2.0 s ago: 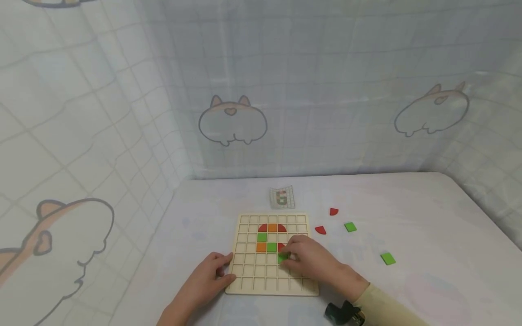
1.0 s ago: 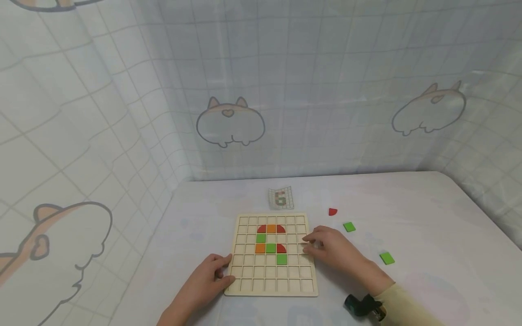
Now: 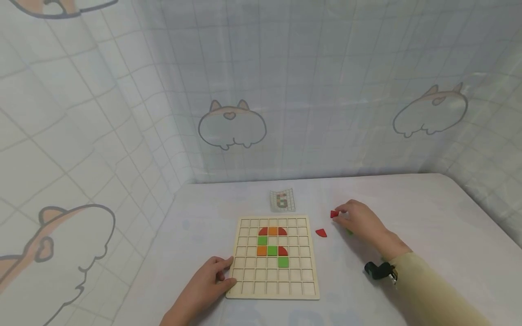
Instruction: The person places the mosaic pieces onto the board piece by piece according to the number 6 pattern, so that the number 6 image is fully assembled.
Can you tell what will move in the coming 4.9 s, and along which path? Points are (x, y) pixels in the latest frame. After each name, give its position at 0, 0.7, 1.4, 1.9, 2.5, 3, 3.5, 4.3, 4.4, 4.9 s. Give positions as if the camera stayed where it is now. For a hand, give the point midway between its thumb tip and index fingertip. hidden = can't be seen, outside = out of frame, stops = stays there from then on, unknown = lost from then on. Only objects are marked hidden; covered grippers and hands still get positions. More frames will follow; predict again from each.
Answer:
red quarter-circle tile: (334, 214) (333, 214) (336, 217) (327, 228) (314, 247) (301, 261) (289, 267) (283, 272) stops
right hand: (330, 219) (326, 220) (328, 224) (318, 237) (306, 255) (294, 269) (280, 275) (273, 280) stops

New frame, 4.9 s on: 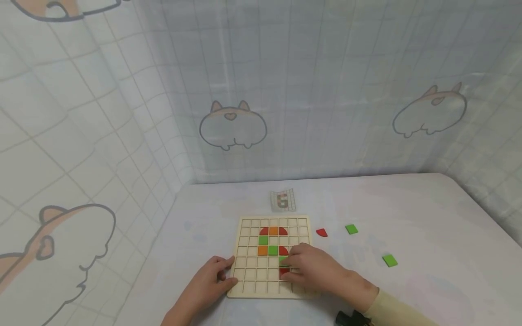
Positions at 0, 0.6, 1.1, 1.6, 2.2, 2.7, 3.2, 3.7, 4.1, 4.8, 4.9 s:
right hand: (275, 277) (294, 267) (320, 263) (344, 262) (367, 253) (378, 258) (387, 265) (386, 268) (385, 269) (383, 268) (380, 268)

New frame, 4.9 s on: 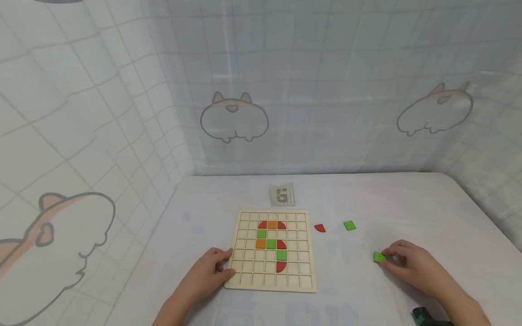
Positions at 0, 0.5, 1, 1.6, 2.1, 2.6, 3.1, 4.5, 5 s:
green square tile: (379, 257) (349, 253) (312, 256) (282, 262) (272, 266) stops
right hand: (376, 265) (346, 261) (309, 262) (277, 267) (266, 271) (264, 272) (263, 268) (301, 246) (314, 232)

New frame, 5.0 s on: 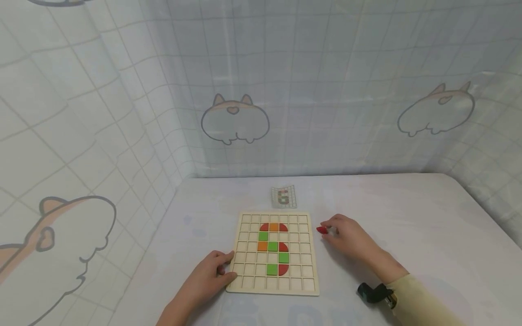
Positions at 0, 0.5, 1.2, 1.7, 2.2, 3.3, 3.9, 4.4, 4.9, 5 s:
red quarter-circle tile: (322, 230) (322, 230) (321, 232) (318, 236) (305, 242) (264, 264) (262, 267) stops
right hand: (316, 234) (320, 234) (320, 239) (315, 241) (300, 248) (260, 269) (257, 273) (257, 273) (264, 265) (267, 263)

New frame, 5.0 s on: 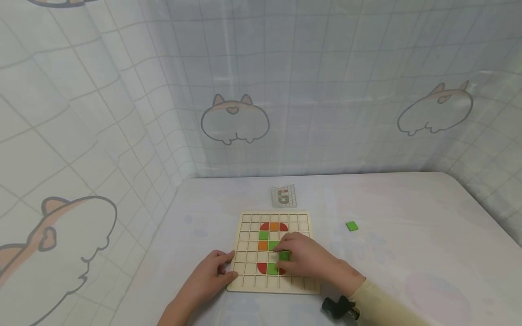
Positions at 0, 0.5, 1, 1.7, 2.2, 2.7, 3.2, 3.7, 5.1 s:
green square tile: (352, 225) (352, 225) (352, 225) (352, 225) (353, 225) (353, 227) (352, 228) (333, 229) (283, 240)
right hand: (268, 262) (291, 247) (311, 235) (335, 227) (343, 230) (344, 232) (344, 232) (326, 233) (273, 246)

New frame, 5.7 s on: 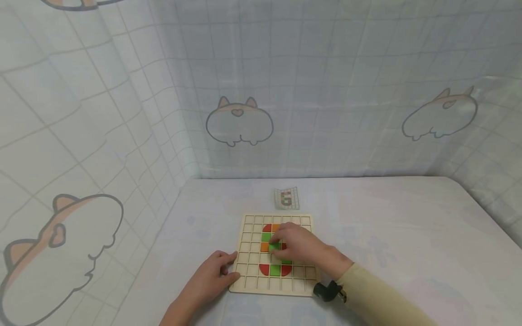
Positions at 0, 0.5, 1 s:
green square tile: (275, 246) (267, 254) hidden
right hand: (264, 252) (256, 260) unknown

